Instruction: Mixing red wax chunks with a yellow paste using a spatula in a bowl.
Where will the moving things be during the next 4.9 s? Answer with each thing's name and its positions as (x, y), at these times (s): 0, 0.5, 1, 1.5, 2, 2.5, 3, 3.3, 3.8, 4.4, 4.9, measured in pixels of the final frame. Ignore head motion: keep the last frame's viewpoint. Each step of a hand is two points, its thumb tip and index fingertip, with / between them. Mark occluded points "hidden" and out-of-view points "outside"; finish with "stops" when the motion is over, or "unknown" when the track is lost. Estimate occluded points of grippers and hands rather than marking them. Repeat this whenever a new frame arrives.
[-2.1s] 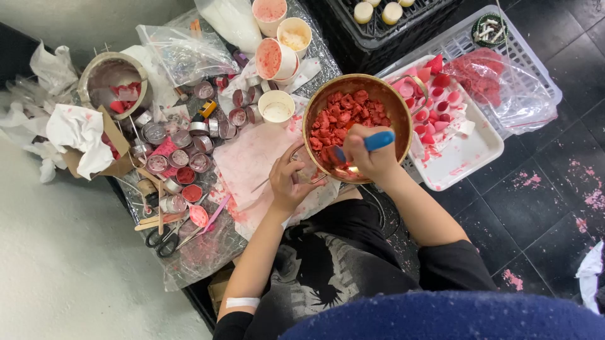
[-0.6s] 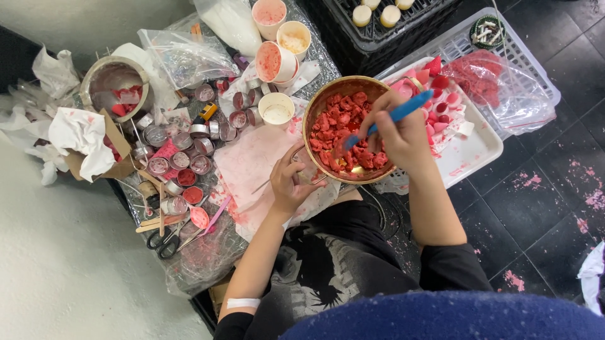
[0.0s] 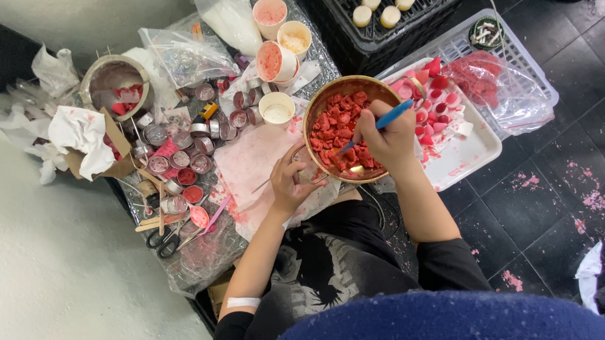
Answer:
blue spatula: (375, 127) (402, 121) (401, 131) (409, 127) (426, 123) (416, 132) (407, 136) (428, 128) (418, 131) (435, 125) (416, 114)
right hand: (363, 108)/(368, 131) (399, 99)/(390, 126) (395, 108)/(393, 137) (404, 105)/(401, 135) (428, 104)/(416, 131) (415, 116)/(411, 140) (405, 123)/(399, 146) (438, 114)/(420, 135) (427, 112)/(410, 137) (439, 106)/(422, 131) (416, 93)/(408, 120)

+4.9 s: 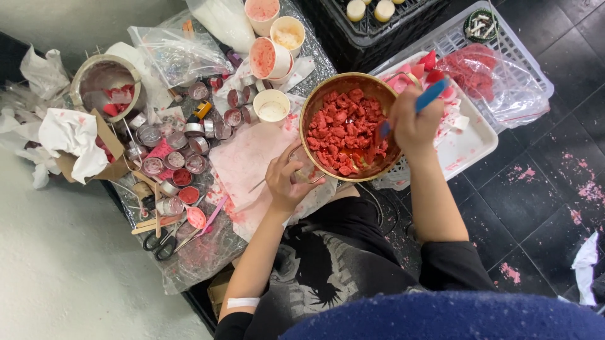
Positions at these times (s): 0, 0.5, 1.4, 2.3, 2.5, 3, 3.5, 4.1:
blue spatula: (408, 110) (415, 118) (391, 132) (406, 120) (419, 114) (396, 106) (408, 92) (402, 90)
right hand: (407, 89)/(401, 117) (418, 97)/(405, 123) (384, 109)/(389, 131) (405, 99)/(400, 126) (419, 96)/(406, 122) (404, 85)/(393, 112) (406, 69)/(401, 98) (405, 67)/(398, 96)

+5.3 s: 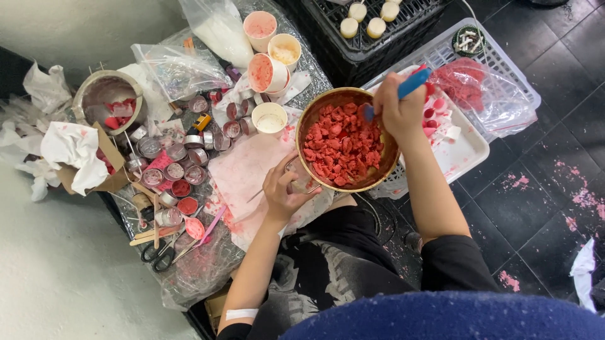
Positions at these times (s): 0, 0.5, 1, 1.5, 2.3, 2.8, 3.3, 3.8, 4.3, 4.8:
blue spatula: (393, 94) (398, 92) (392, 95) (374, 97) (362, 109) (360, 119) (359, 116) (361, 122) (354, 128) (364, 101)
right hand: (391, 75)/(386, 101) (393, 74)/(384, 100) (382, 77)/(379, 104) (373, 78)/(371, 102) (354, 92)/(356, 118) (350, 103)/(353, 127) (348, 102)/(353, 127) (349, 106)/(353, 131) (346, 113)/(350, 137) (351, 83)/(352, 110)

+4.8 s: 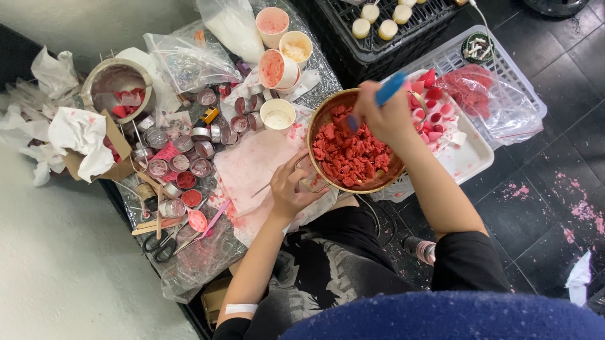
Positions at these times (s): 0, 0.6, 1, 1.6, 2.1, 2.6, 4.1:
blue spatula: (376, 102) (375, 98) (376, 93) (361, 99) (365, 101) (371, 113) (357, 152)
right hand: (365, 84)/(364, 110) (367, 81)/(363, 106) (368, 75)/(367, 101) (350, 83)/(353, 105) (352, 88)/(354, 110) (357, 98)/(354, 120) (343, 141)/(352, 161)

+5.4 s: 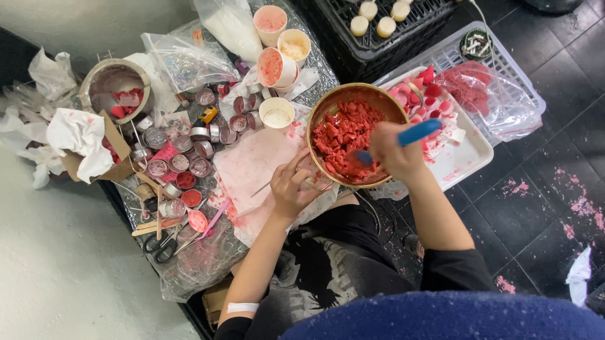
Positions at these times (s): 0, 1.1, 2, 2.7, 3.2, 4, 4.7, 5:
blue spatula: (393, 142) (380, 147) (382, 144) (356, 124) (373, 112) (370, 120) (375, 109) (359, 117)
right hand: (386, 131)/(387, 154) (371, 133)/(378, 155) (371, 134)/(373, 158) (343, 112)/(351, 136) (353, 102)/(354, 121) (345, 111)/(352, 132) (356, 97)/(355, 118) (340, 104)/(346, 124)

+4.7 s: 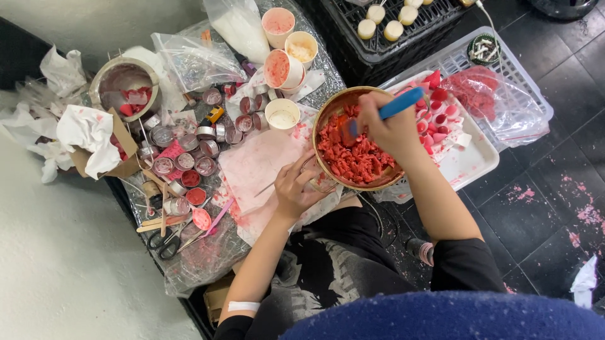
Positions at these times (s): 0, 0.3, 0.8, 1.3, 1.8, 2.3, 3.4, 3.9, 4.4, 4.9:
blue spatula: (381, 112) (365, 120) (399, 108) (384, 116) (375, 120) (410, 97) (384, 103) (410, 113) (471, 144) (410, 147)
right hand: (362, 100)/(361, 121) (347, 107)/(352, 127) (378, 95)/(374, 116) (378, 98)/(373, 121) (361, 108)/(365, 130) (406, 83)/(402, 100) (383, 88)/(380, 109) (414, 99)/(399, 119) (495, 129)/(466, 148) (421, 134)/(408, 146)

